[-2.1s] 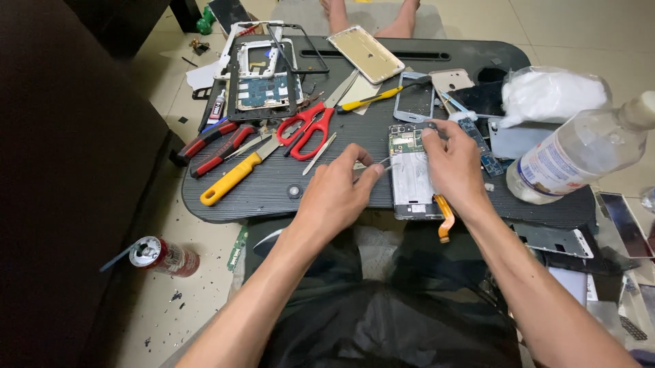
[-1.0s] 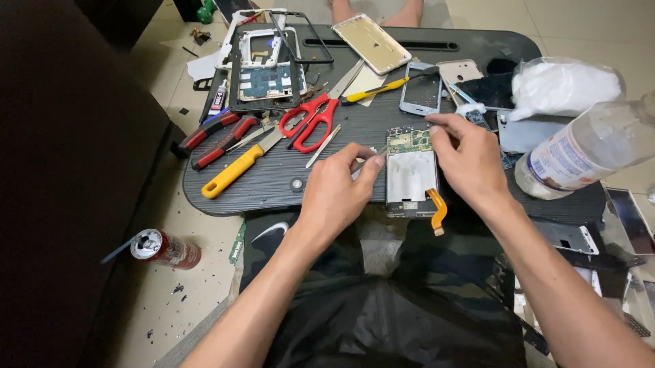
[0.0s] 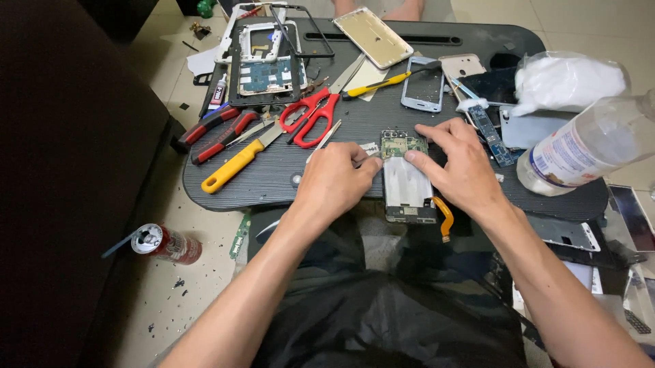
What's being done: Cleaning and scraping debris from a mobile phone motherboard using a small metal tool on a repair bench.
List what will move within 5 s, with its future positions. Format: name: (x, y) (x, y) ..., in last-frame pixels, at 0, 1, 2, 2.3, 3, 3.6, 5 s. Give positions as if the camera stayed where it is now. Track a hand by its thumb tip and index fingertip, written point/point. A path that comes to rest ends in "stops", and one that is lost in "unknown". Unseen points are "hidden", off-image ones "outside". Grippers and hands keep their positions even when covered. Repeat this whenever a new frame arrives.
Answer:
curved metal tweezers: (364, 159) (387, 158) (385, 159) (385, 159) (387, 157) (383, 158) (372, 154)
left hand: (370, 162)/(366, 169) (372, 173)/(375, 164) (403, 155)/(388, 154) (386, 167)/(366, 165) (360, 167)/(365, 163) (375, 168)/(364, 165) (373, 155)/(367, 171)

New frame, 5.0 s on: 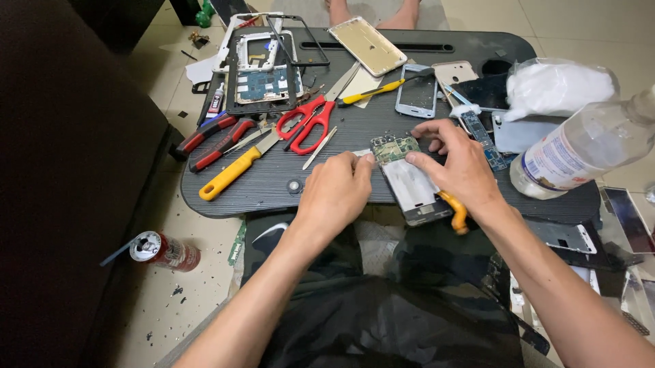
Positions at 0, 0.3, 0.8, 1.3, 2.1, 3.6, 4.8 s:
opened phone with exposed motherboard and orange flex cable: (410, 179) (408, 178) (404, 166) (402, 164) (399, 162) stops
curved metal tweezers: (366, 158) (350, 166) (355, 160) (354, 159) (364, 150) hidden (351, 146)
left hand: (367, 159)/(362, 175) (354, 169)/(348, 172) (356, 171)/(345, 174) (356, 170)/(346, 171) (365, 163)/(350, 162) (365, 164)/(360, 163) (351, 157)/(342, 164)
right hand: (409, 159)/(418, 131) (407, 155)/(414, 131) (380, 163)/(410, 132) (380, 159)/(406, 142) (377, 158)/(407, 156) (380, 159)/(410, 156) (382, 152)/(412, 156)

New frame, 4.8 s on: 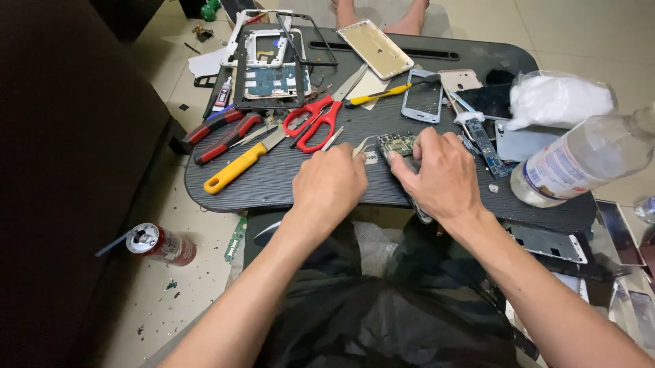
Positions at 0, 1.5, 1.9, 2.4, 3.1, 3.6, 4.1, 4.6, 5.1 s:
curved metal tweezers: (359, 147) (357, 133) (359, 116) (349, 141) (366, 149) (362, 144) (362, 152) (355, 150) (356, 150)
left hand: (359, 158)/(349, 164) (353, 141)/(348, 161) (354, 128)/(352, 144) (346, 146)/(340, 148) (350, 151)/(346, 149) (357, 147)/(355, 167) (358, 157)/(350, 162) (351, 155)/(343, 160) (352, 155)/(344, 160)
right hand: (390, 155)/(419, 160) (389, 152)/(419, 161) (382, 164)/(416, 161) (382, 166)/(415, 163) (380, 165)/(413, 163) (391, 173)/(423, 164) (393, 179)/(420, 165) (400, 174)/(399, 146) (386, 167)/(392, 152)

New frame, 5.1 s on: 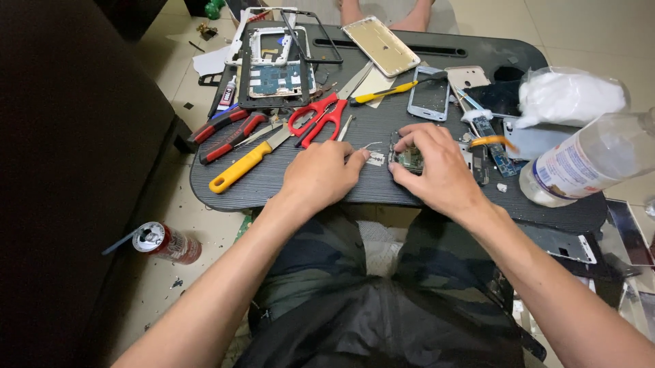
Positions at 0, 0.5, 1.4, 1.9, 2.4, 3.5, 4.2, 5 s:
curved metal tweezers: (362, 149) (362, 148) (380, 165) hidden hidden (384, 163) (373, 169) (351, 169)
small gray phone component: hidden hidden hidden hidden hidden hidden (397, 167) (405, 130)
left hand: (359, 154)/(350, 160) (358, 154)/(348, 157) (379, 170)/(368, 170) (386, 168)/(371, 170) (389, 163)/(385, 176) (384, 169)/(378, 175) (375, 174)/(368, 170) (364, 164)/(358, 167)
right hand: (393, 167)/(398, 151) (391, 165)/(394, 152) (401, 177)/(407, 141) (399, 175)/(410, 144) (398, 175)/(403, 146) (395, 172)/(396, 153) (407, 162)/(405, 157) (408, 136)/(411, 128)

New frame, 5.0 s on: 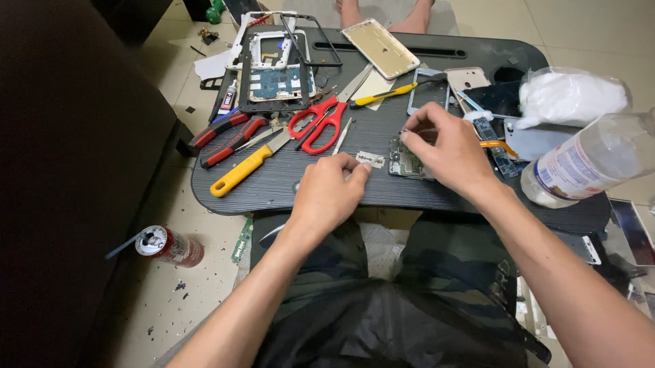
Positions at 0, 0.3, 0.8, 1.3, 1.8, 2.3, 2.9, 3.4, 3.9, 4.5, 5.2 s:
opened phone with exposed motherboard and orange flex cable: (413, 162) (413, 162) (415, 161) (431, 150) (422, 156) (420, 160) (420, 157) (420, 173) (424, 172) stops
curved metal tweezers: (350, 172) (346, 169) (377, 157) (370, 151) (350, 134) (355, 135) stops
double-edge razor blade: (370, 159) (370, 159) (370, 159) (370, 159) (370, 159) (370, 159) (373, 163) (375, 148) (386, 155) (396, 158) (400, 161)
small gray phone component: (403, 133) (368, 127) stops
left hand: (363, 167)/(358, 170) (365, 168)/(357, 169) (367, 162)/(362, 166) (365, 154)/(362, 157) (350, 141)/(341, 132) (364, 162)/(365, 152) (363, 166)/(362, 140) (369, 156)/(373, 148) (387, 158)/(393, 153) (390, 163)/(395, 159) (397, 162)/(398, 162)
right hand: (407, 139)/(410, 131) (398, 130)/(399, 115) (393, 173)/(400, 135) (401, 162)/(424, 128) (405, 158)/(414, 152) (403, 156)/(416, 160) (411, 150)/(422, 161) (389, 190)/(405, 145) (394, 174)/(420, 153) (395, 175)/(421, 154) (394, 179)/(422, 137)

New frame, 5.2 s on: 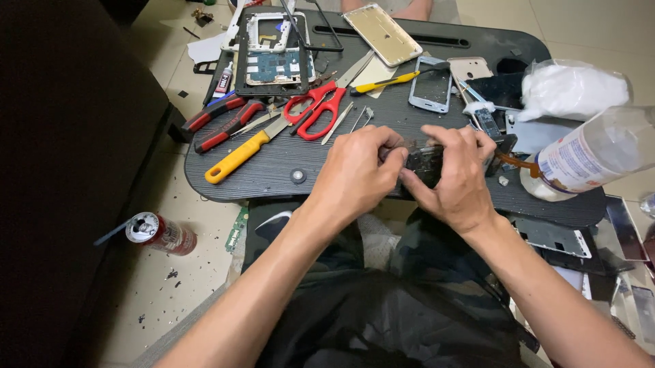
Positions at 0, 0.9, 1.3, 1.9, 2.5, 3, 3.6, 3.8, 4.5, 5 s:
opened phone with exposed motherboard and orange flex cable: (429, 163) (419, 164) (420, 168) (421, 169) (424, 168) (426, 166) (426, 172) (425, 173) (422, 156) (420, 149)
double-edge razor blade: (405, 149) (388, 152) (393, 150) (398, 153) (396, 153) (399, 156) (398, 164) (399, 168) (389, 150) (385, 137)
left hand: (399, 151)/(399, 151) (380, 155)/(379, 167) (386, 155)/(385, 160) (397, 159)/(395, 166) (392, 161)/(391, 162) (393, 162)/(392, 165) (394, 169)/(393, 173) (393, 173)/(389, 177) (384, 156)/(386, 159) (379, 141)/(382, 153)
right hand: (395, 170)/(425, 126) (406, 163)/(402, 146) (423, 154)/(410, 147) (428, 149)/(417, 144) (400, 165)/(410, 150) (407, 160)/(418, 152) (416, 153)/(414, 157) (416, 154)/(415, 158) (409, 129)/(410, 135) (405, 124)/(404, 131)

